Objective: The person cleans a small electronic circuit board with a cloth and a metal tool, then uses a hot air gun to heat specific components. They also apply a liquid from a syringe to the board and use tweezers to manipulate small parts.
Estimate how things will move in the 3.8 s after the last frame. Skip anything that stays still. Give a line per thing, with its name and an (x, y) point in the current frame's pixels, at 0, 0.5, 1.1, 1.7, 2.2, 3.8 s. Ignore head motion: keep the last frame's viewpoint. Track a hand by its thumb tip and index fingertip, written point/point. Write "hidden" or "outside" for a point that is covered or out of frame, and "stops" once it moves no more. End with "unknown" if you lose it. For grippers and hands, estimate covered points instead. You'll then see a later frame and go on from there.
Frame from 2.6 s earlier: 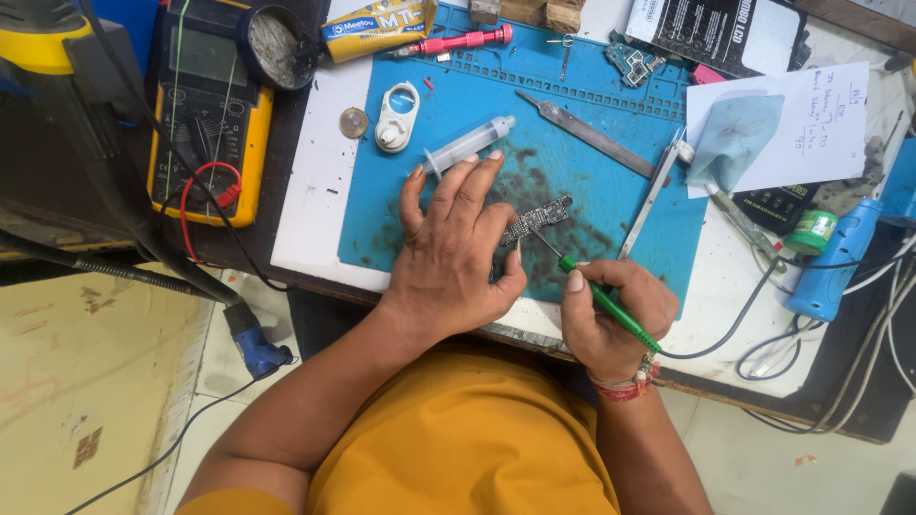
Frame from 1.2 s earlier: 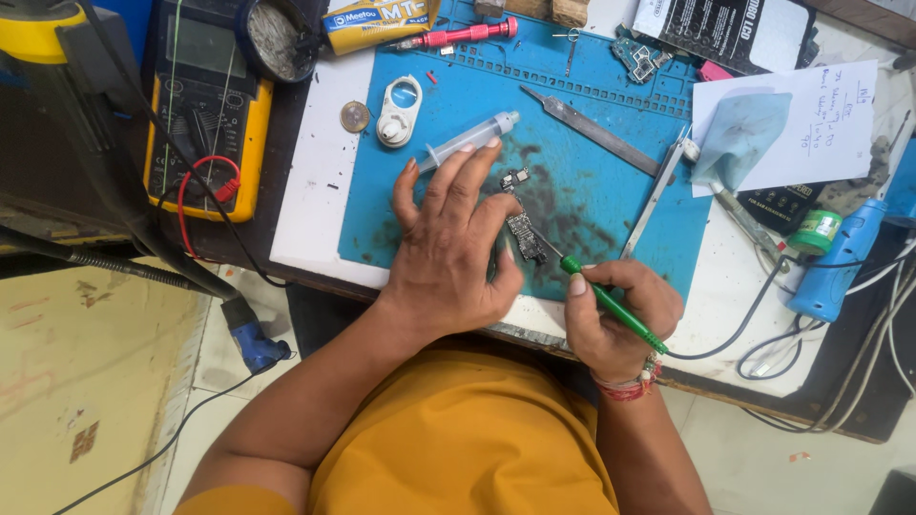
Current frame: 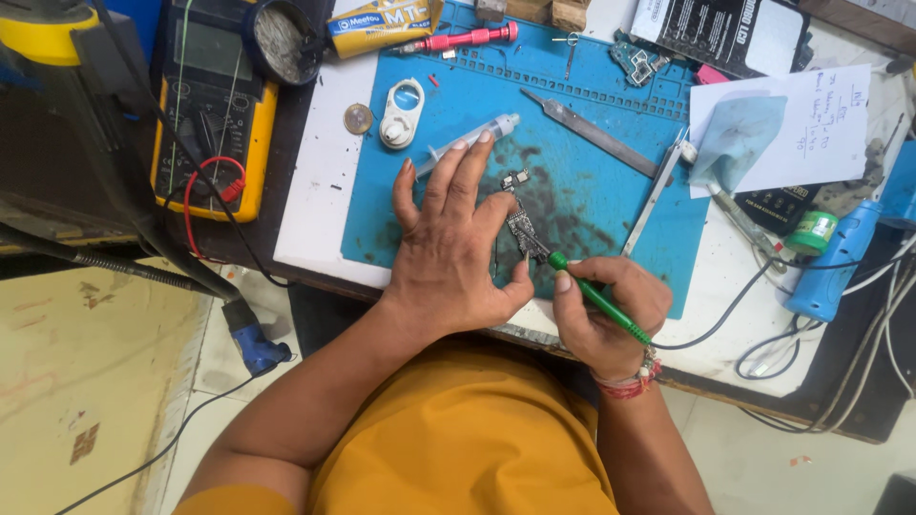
green soldering iron: (584, 285) (586, 285) (580, 287) (584, 287) (583, 286) (620, 286)
right hand: (566, 270)/(579, 267) (569, 270)/(580, 266) (564, 273)/(577, 270) (567, 273)/(578, 270) (566, 272)/(578, 270) (602, 263)/(609, 263)

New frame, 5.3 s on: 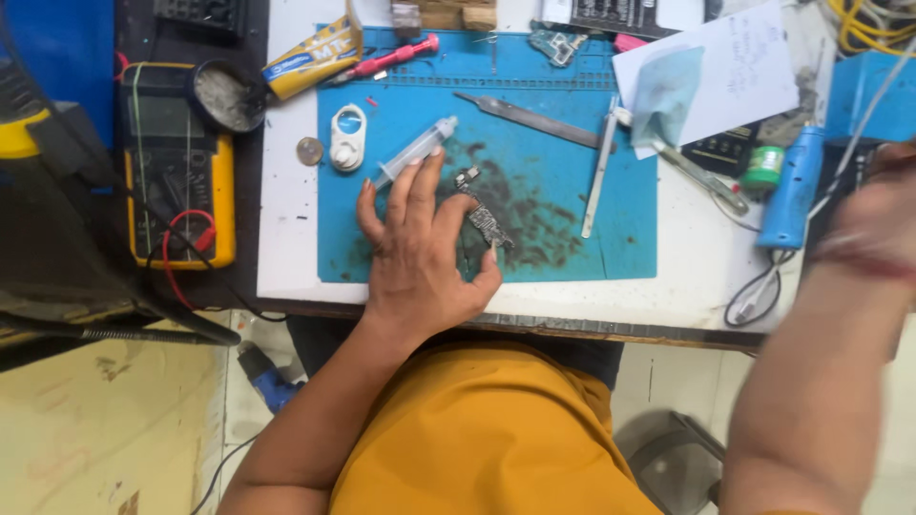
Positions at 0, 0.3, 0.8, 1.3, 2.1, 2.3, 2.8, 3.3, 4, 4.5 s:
small black circuit board: (481, 213) (477, 211) (471, 215) (458, 202) stops
metal tweezers: (601, 167) (599, 154) (586, 192) (571, 234) (574, 253) (572, 261) (601, 258) (538, 297) (537, 290) (539, 284)
light blue cloth: (666, 97) (666, 97) (655, 85) (521, 264) (520, 265) (516, 309) (553, 313) (473, 243) (499, 254) (499, 302)
left hand: (490, 254)/(467, 206) (486, 254)/(465, 206) (481, 250)/(463, 209) (515, 310)/(502, 231) (495, 305)/(491, 232) (473, 313)/(505, 245) (501, 304)/(519, 275) (450, 247)/(464, 243) (448, 277)/(452, 248) (488, 300)/(498, 282)

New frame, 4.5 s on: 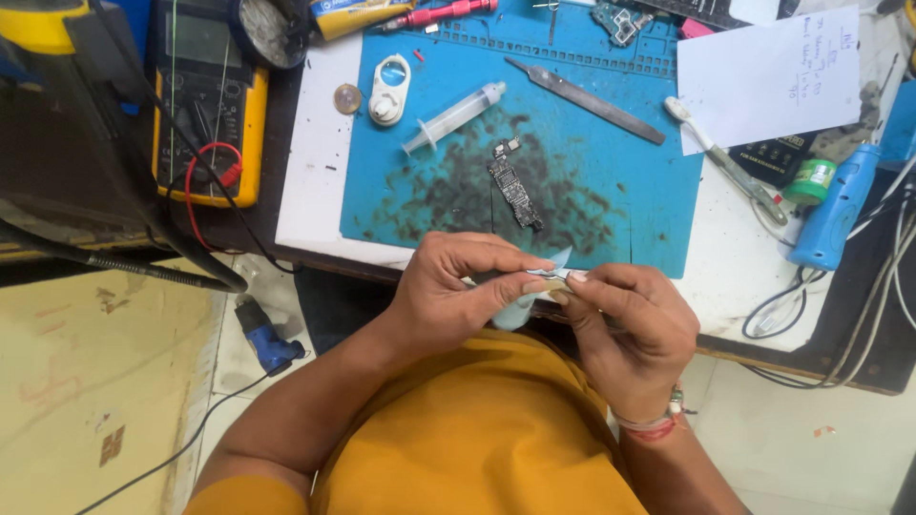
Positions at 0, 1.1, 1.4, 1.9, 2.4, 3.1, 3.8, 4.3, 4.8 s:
metal tweezers: (577, 279) (542, 317) (537, 357) (568, 388) (589, 285) (563, 289) (575, 252) (565, 252) (573, 250)
light blue cloth: (530, 290) (531, 283) (516, 309) (549, 355) (540, 262) (533, 271) (537, 234) stops
left hand: (532, 287)/(546, 269) (520, 283)/(530, 280) (537, 310)/(544, 300) (550, 423)/(524, 412) (516, 235)/(524, 190) (535, 268)/(516, 297) (507, 233)/(499, 159) stops
right hand: (567, 292)/(578, 278) (559, 306)/(568, 291) (565, 325)/(545, 288) (569, 345)/(551, 309) (557, 240)/(558, 216) (520, 263)/(522, 219) (527, 234)/(544, 217) stops

